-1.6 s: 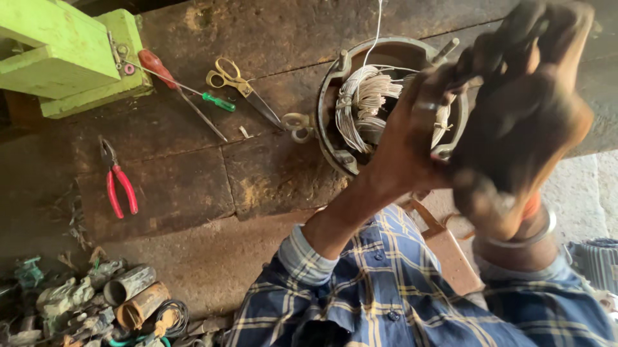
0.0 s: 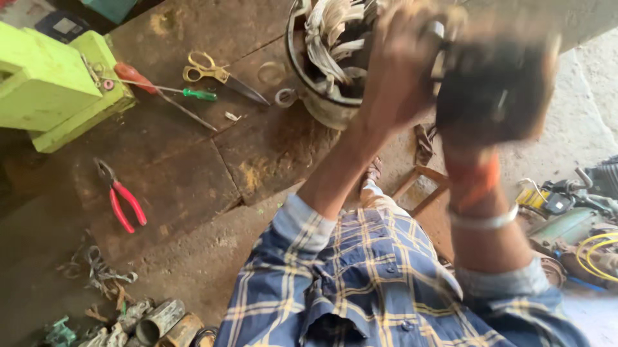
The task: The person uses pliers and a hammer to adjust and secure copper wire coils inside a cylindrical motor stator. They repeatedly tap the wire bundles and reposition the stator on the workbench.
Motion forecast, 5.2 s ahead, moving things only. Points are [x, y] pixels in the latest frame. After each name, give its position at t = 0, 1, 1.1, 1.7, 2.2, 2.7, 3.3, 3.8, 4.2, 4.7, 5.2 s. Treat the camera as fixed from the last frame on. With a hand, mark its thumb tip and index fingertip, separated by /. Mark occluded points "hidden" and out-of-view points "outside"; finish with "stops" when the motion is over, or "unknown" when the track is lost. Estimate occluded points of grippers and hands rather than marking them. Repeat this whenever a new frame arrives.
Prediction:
green cylindrical motor stator with wire coils: [343, 53] [401, 40] [393, 35] [405, 14] [403, 12] [392, 13] [396, 31] [385, 24] [389, 31] [391, 23] [393, 33]
cable cutters with dark red handles: hidden [408, 138] [450, 138] [455, 101] [481, 24] hidden hidden hidden hidden hidden [524, 22]
left hand: [440, 64]/[439, 33] [373, 55]/outside [377, 69]/outside [373, 29]/outside [377, 52]/outside [386, 46]/outside [407, 52]/[411, 19] outside [395, 82]/outside [404, 87]/[399, 15] [402, 78]/[398, 54]
right hand: [530, 12]/[492, 17] [388, 156]/[392, 151] [421, 158]/[419, 150] [448, 129]/[464, 101] [473, 66]/[483, 52] [400, 63]/outside [406, 67]/[453, 6] [393, 81]/outside [394, 58]/outside [401, 58]/outside [507, 108]/[513, 100]

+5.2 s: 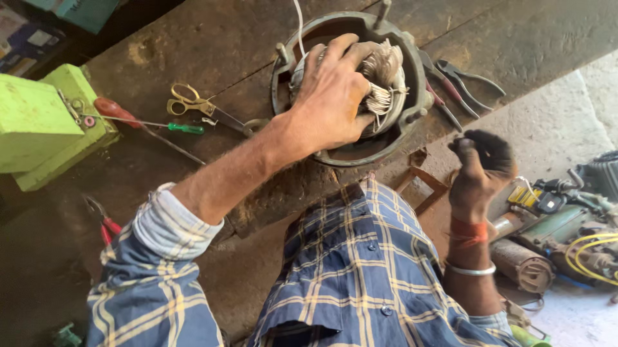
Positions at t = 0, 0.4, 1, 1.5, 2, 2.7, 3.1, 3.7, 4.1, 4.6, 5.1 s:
green cylindrical motor stator with wire coils: [350, 89] [357, 97] [359, 89] [358, 91] [356, 98] [357, 97] [359, 99] [363, 98] [365, 97] [362, 96] [353, 97]
left hand: [366, 123]/[359, 102] [363, 127]/[354, 107] [363, 116]/[366, 97] [361, 122]/[372, 101] [372, 125]/[363, 109] [358, 124]/[354, 112] [351, 129]/[344, 118] [367, 130]/[351, 124] [364, 137]/[349, 127] [217, 146]/[200, 152] [312, 124]/[321, 73]
right hand: [468, 139]/[473, 131] [392, 123]/[403, 111] [383, 112]/[412, 120] [405, 87]/[423, 109] [405, 111]/[416, 113] [408, 112]/[416, 117] [410, 115]/[418, 119] [389, 129]/[414, 115] [397, 124]/[417, 120] [391, 122]/[411, 118] [380, 120]/[403, 115]

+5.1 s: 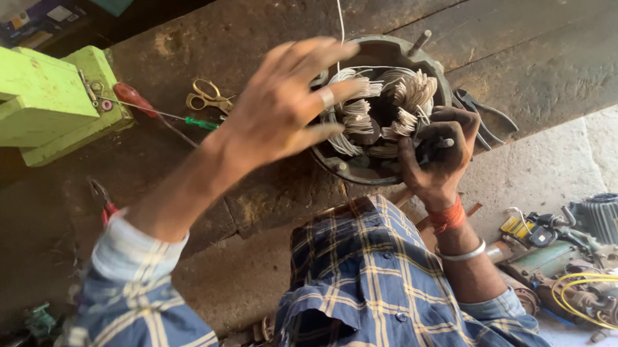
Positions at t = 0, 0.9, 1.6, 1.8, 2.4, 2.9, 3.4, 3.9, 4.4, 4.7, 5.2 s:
green cylindrical motor stator with wire coils: [379, 110] [389, 118] [400, 121] [397, 124] [402, 113] [406, 111] [391, 101] [394, 100] [384, 104] [377, 105] [377, 106]
left hand: [336, 131]/[355, 83] [359, 121]/[386, 109] [343, 124]/[408, 108] [350, 139]/[407, 99] [371, 132]/[411, 117] [357, 97]/[407, 80] [375, 88]/[405, 50] [381, 100]/[415, 74] [377, 101]/[407, 66] [378, 97]/[404, 64] [373, 102]/[400, 63]
right hand: [402, 135]/[426, 134] [405, 146]/[449, 124] [415, 150]/[454, 133] [414, 150]/[450, 133] [416, 145]/[447, 127] [402, 153]/[430, 129] [365, 121]/[391, 101] [374, 119]/[382, 109] [374, 134]/[376, 116] [373, 148]/[361, 114] [382, 144]/[371, 129]

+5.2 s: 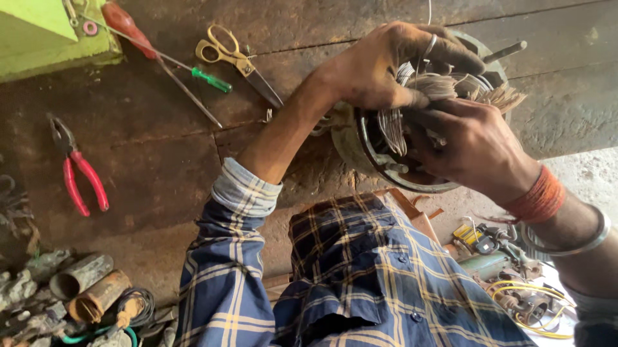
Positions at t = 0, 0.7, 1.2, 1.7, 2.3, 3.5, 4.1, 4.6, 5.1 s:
green cylindrical motor stator with wire coils: [427, 109] [423, 117] [437, 109] [432, 104] [420, 95] [424, 88] [428, 95] [426, 109] [424, 104]
left hand: [424, 104]/[476, 71] [416, 113]/[470, 72] [412, 121]/[399, 101] [399, 133]/[430, 95] [397, 132]/[407, 70] [409, 130]/[407, 97] [413, 131]/[411, 101] [419, 125]/[409, 103] [405, 115]/[408, 85]
right hand: [416, 151]/[410, 132] [493, 186]/[494, 155] [524, 155]/[543, 139] [424, 111]/[454, 95] [403, 94]/[449, 63] [417, 116]/[441, 81] [434, 121]/[451, 96] [440, 112]/[452, 97] [449, 107]/[421, 113]

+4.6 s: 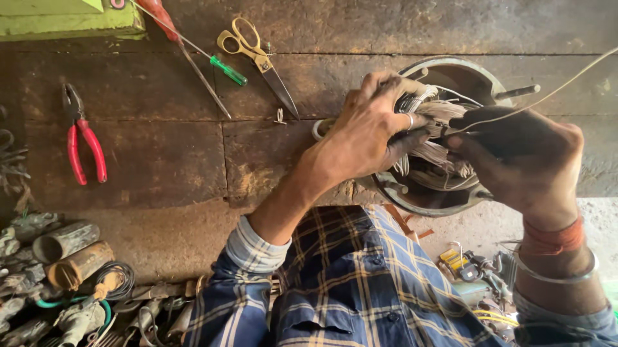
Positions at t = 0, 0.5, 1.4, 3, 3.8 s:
green cylindrical motor stator with wire coils: [439, 135] [437, 130] [433, 129] [443, 128] [419, 141]
left hand: [428, 148]/[420, 124] [414, 135]/[422, 106] [421, 162]/[414, 113] outside [310, 139]/[311, 146]
right hand: [452, 140]/[467, 127] [461, 136]/[432, 138] [489, 162]/[486, 137] [555, 204]/[545, 202] [490, 146]/[486, 128]

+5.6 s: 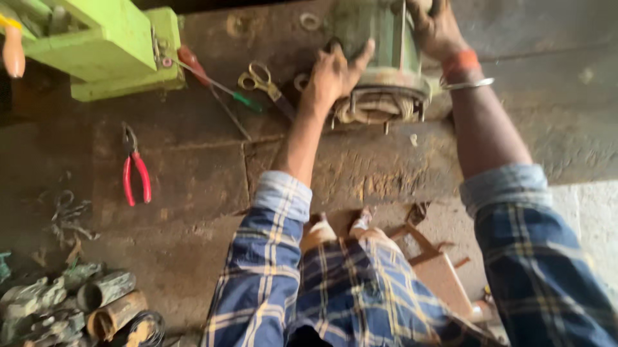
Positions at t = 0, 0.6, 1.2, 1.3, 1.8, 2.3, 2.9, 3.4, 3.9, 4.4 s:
green cylindrical motor stator with wire coils: [379, 53] [371, 103] [384, 93] [381, 93] [388, 93] [384, 96] [388, 105] [391, 103] [396, 105] [384, 108]
black-handled cutting pliers: [513, 153] [513, 153] [485, 144] [482, 144] [478, 180] [445, 162] [429, 154] [442, 155] [445, 164] [488, 207]
left hand: [368, 43]/[339, 58] [367, 114]/[325, 104] [347, 121]/[348, 113] [345, 123]/[346, 116] [407, 158]/[401, 159] [404, 158]/[391, 143] [412, 159]/[412, 153] [410, 151]/[403, 140] [399, 161]/[397, 158] [392, 161]/[389, 174]
right hand: outside [413, 63]/[408, 61] [491, 176]/[489, 157] [489, 172]/[491, 153] [489, 207]/[469, 191] [472, 178]/[446, 167] [468, 160]/[446, 158] [452, 167]/[460, 129] [439, 174]/[451, 169] [459, 215]/[459, 218]

